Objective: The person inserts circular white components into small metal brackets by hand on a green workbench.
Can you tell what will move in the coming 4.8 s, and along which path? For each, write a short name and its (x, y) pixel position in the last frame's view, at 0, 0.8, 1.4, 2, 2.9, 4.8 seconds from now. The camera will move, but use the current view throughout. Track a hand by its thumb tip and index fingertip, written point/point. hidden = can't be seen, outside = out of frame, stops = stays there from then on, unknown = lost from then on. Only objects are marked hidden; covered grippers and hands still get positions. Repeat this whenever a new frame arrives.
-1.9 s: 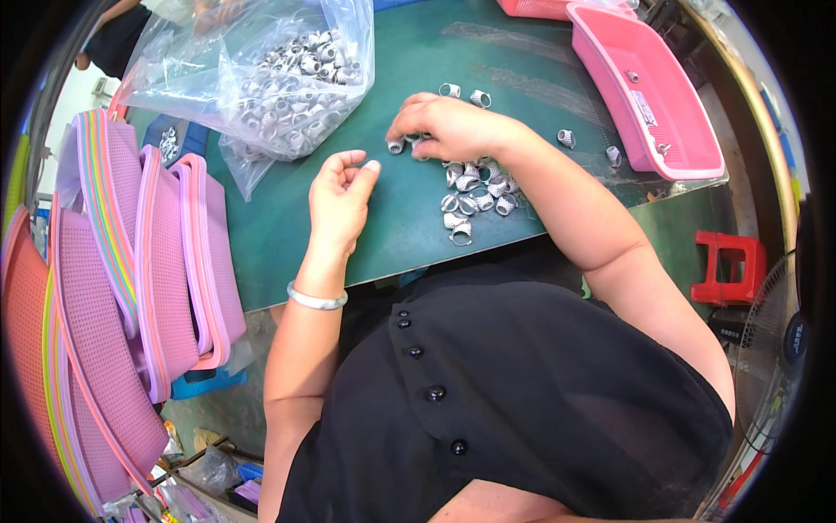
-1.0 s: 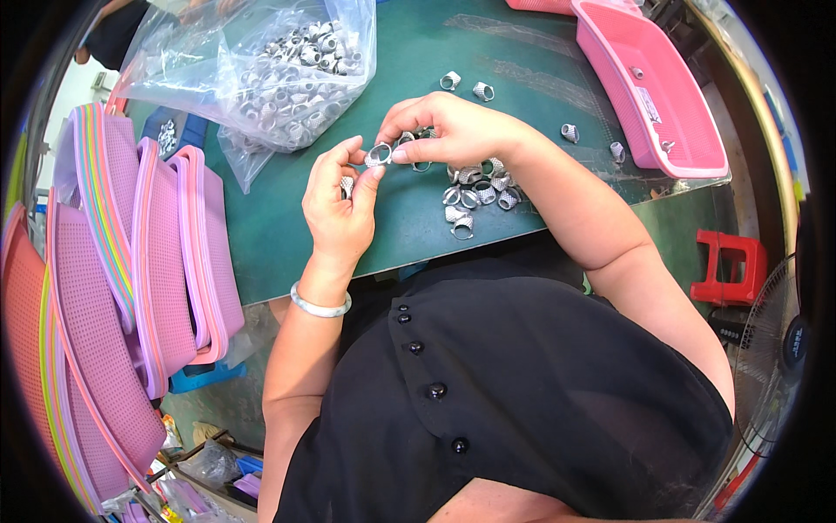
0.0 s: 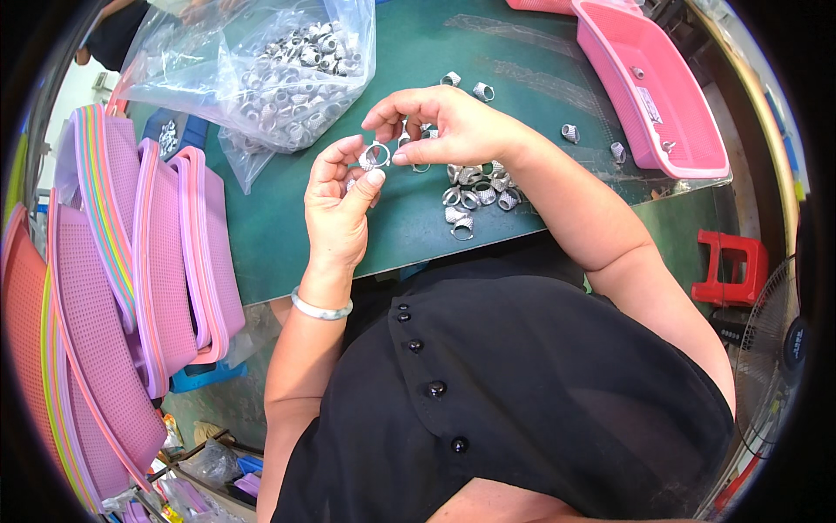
silver metal ring: hidden (409, 145) (399, 148) (388, 150) (378, 151) hidden
left hand: (379, 170)/(358, 140) (291, 9)/outside (401, 149)/(400, 148) (362, 146)/(386, 154) (373, 164)/(365, 144) (377, 157)/(385, 161)
right hand: (399, 157)/(372, 131) (418, 170)/(418, 142) (410, 155)/(407, 149) (387, 138)/(383, 140) (392, 165)/(374, 142) (399, 170)/(388, 152)

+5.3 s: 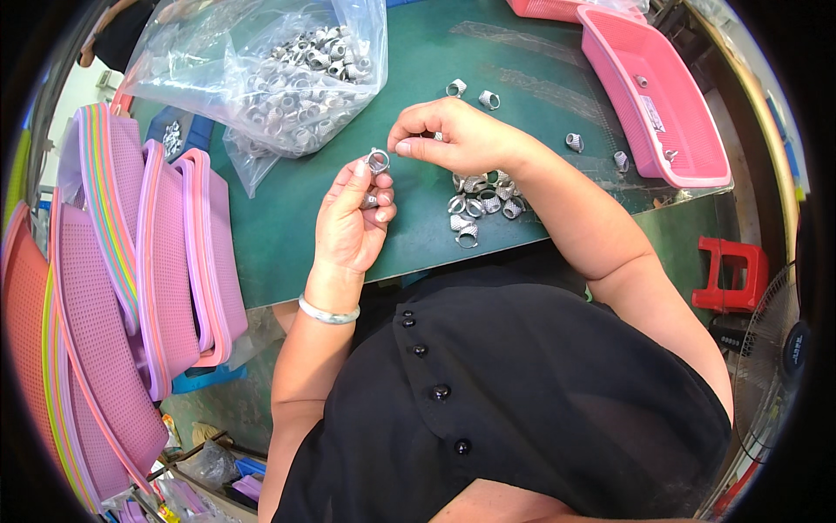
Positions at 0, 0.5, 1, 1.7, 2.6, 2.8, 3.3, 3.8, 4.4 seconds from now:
silver metal ring: (370, 200) (356, 191) (355, 191) (305, 159) hidden hidden hidden hidden hidden
silver metal ring: (378, 161) (382, 159) (382, 160) (328, 126) hidden hidden hidden hidden hidden
silver metal ring: hidden hidden hidden hidden (388, 162) (384, 161) (385, 164) (385, 168) (380, 179)
left hand: (360, 164)/(373, 161) (380, 178)/(368, 149) (383, 176)/(370, 148) (338, 131)/(323, 114) (369, 162)/(386, 163) (369, 166)/(383, 158) (370, 170)/(377, 155) (386, 182)/(366, 149) (390, 186)/(368, 152)
right hand: (403, 151)/(399, 149) (402, 171)/(393, 151) (402, 170)/(392, 150) (421, 110)/(411, 101) (404, 166)/(387, 149) (403, 171)/(381, 140) (403, 171)/(397, 155) (406, 156)/(394, 138) (424, 131)/(418, 114)

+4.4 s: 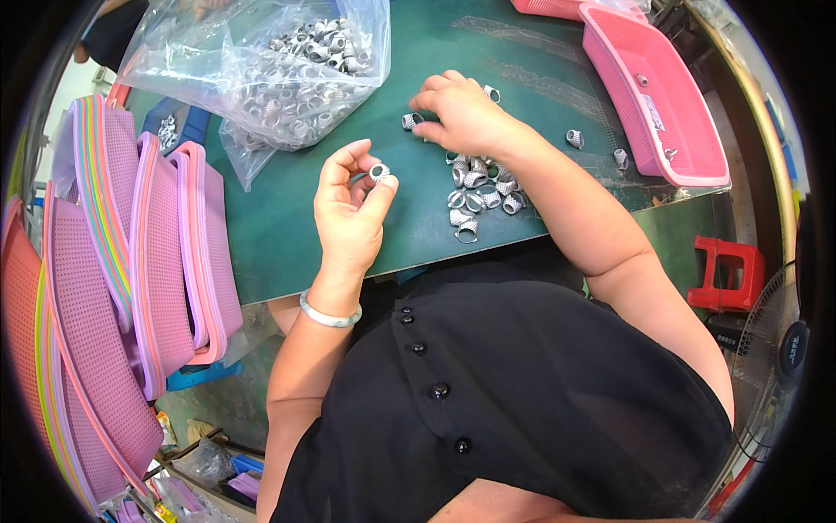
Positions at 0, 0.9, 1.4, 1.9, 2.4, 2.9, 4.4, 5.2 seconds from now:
silver metal ring: (379, 173) (376, 194) (377, 196) (367, 188) (356, 180) (366, 188) (396, 196) (391, 199)
silver metal ring: (411, 122) (382, 153) (380, 154) (382, 153) (380, 160) (371, 158) (394, 185) (388, 184)
silver metal ring: hidden hidden hidden hidden hidden hidden (387, 142) (375, 155)
left hand: (389, 179)/(367, 145) (364, 157)/(378, 154) (373, 167)/(370, 145) (380, 171)/(372, 143) (386, 165)/(373, 149) (353, 161)/(369, 147) (372, 154)/(400, 144) (362, 155)/(387, 156)
right hand: (424, 125)/(417, 108) (401, 159)/(383, 135) (398, 163)/(390, 143) (399, 166)/(388, 141) (402, 169)/(387, 150) (400, 143)/(389, 133) (397, 163)/(390, 134) (393, 168)/(389, 141)

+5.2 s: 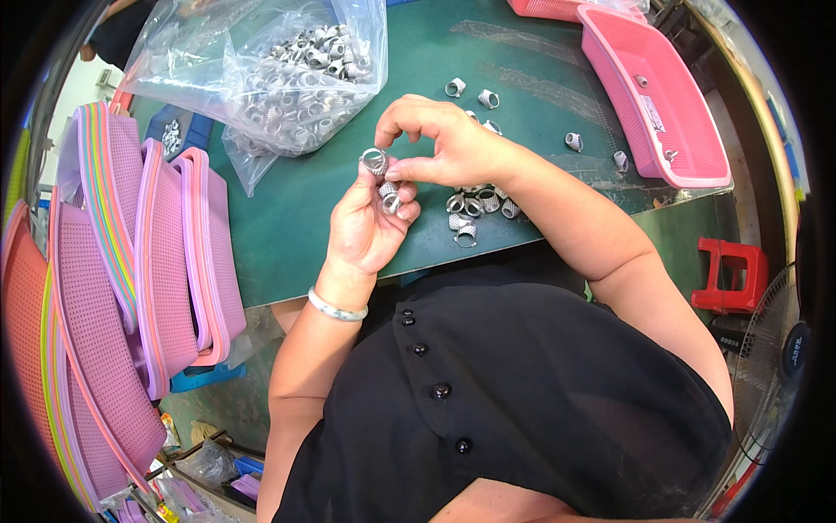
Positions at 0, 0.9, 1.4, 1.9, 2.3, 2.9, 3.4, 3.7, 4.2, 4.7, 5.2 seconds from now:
silver metal ring: (391, 204) (376, 202) (372, 206) (375, 206) (296, 117) hidden hidden hidden hidden hidden hidden
silver metal ring: (375, 161) (380, 160) (377, 157) (381, 171) (309, 59) hidden hidden hidden hidden hidden hidden
silver metal ring: (455, 88) (455, 88) (455, 88) (455, 88) (455, 88) (431, 104) (389, 167) (378, 159) stops
left hand: (362, 161)/(386, 161) (366, 168)/(373, 155) (359, 167)/(369, 154) (358, 156)/(379, 156) (294, 51)/(297, 36) (374, 120)/(377, 112) (371, 161)/(384, 149) (361, 164)/(369, 147) (365, 170)/(371, 153) (375, 175)/(367, 158) (375, 176)/(367, 158)
right hand: (392, 173)/(388, 146) (397, 173)/(390, 151) (395, 158)/(386, 149) (397, 152)/(388, 146) (459, 81)/(462, 67) (435, 112)/(427, 96) (402, 161)/(381, 141) (400, 164)/(390, 150) (397, 170)/(390, 152) (396, 170)/(390, 154) (396, 166)/(397, 156)

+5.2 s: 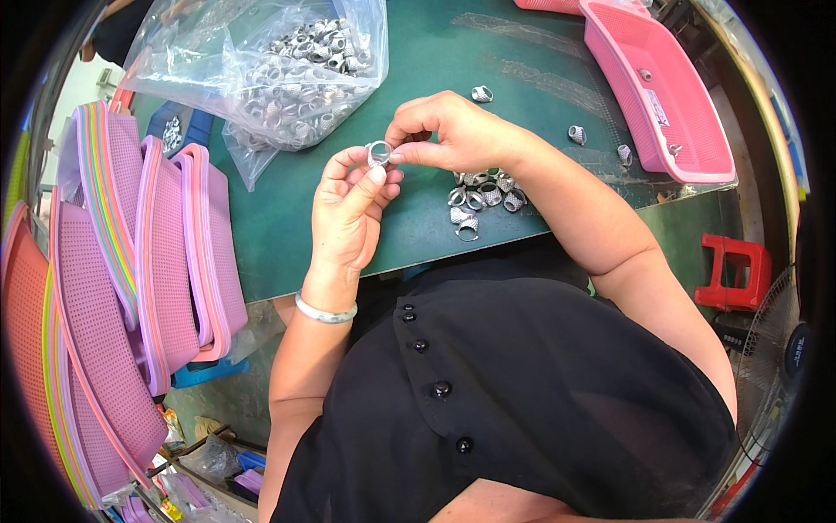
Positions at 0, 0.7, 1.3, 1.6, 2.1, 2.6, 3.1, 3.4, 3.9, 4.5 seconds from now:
silver metal ring: (379, 153) (385, 158) (386, 158) (386, 161) (384, 159) (383, 159) (382, 157) (382, 161) (361, 188) (375, 203)
silver metal ring: (481, 94) (481, 94) (481, 94) (481, 94) (481, 94) (481, 94) (481, 94) (481, 94) (481, 94) (432, 94)
left hand: (376, 170)/(367, 152) (387, 172)/(375, 157) (378, 168)/(378, 160) (388, 174)/(375, 159) (386, 176)/(358, 148) (381, 170)/(361, 150) (383, 172)/(359, 150) (390, 176)/(360, 149) (345, 166)/(363, 157) (367, 161)/(386, 161)
right hand: (397, 160)/(398, 149) (399, 151)/(401, 151) (404, 146)/(398, 152) (399, 157)/(397, 154) (403, 173)/(382, 150) (399, 173)/(382, 151) (399, 172)/(388, 153) (404, 171)/(387, 155) (491, 91)/(470, 79) (441, 92)/(424, 86)

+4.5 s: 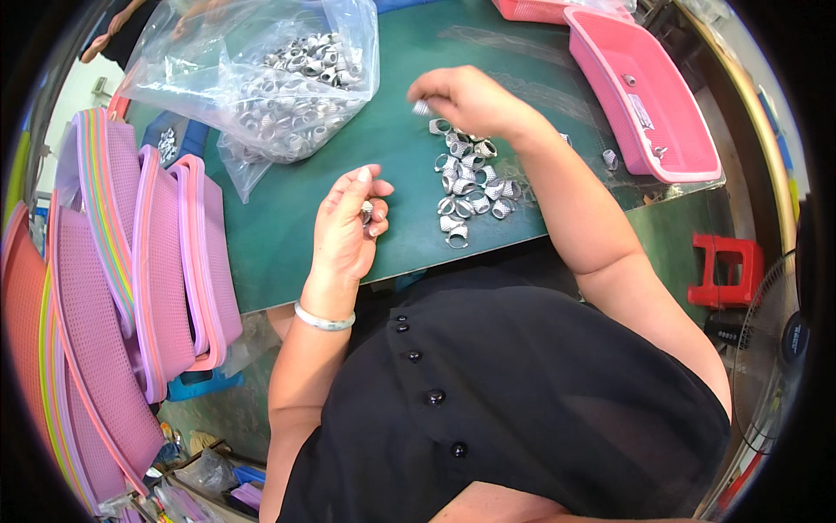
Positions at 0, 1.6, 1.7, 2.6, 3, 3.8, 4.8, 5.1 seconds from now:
silver metal ring: (421, 106) (373, 169) (373, 169) (374, 172) (374, 171) (379, 178) hidden hidden
left hand: (359, 171)/(377, 171) (361, 176)/(374, 166) (362, 177)/(374, 166) (382, 187)/(366, 165) (376, 185)/(366, 169) (387, 190)/(367, 176) (248, 10)/outside (396, 158)/(390, 148)
right hand: (430, 104)/(414, 99) (391, 165)/(382, 156) (391, 165)/(382, 157) (393, 181)/(376, 163) (393, 180)/(380, 164) (390, 171)/(389, 168) (451, 119)/(442, 110) (438, 132)/(432, 125)

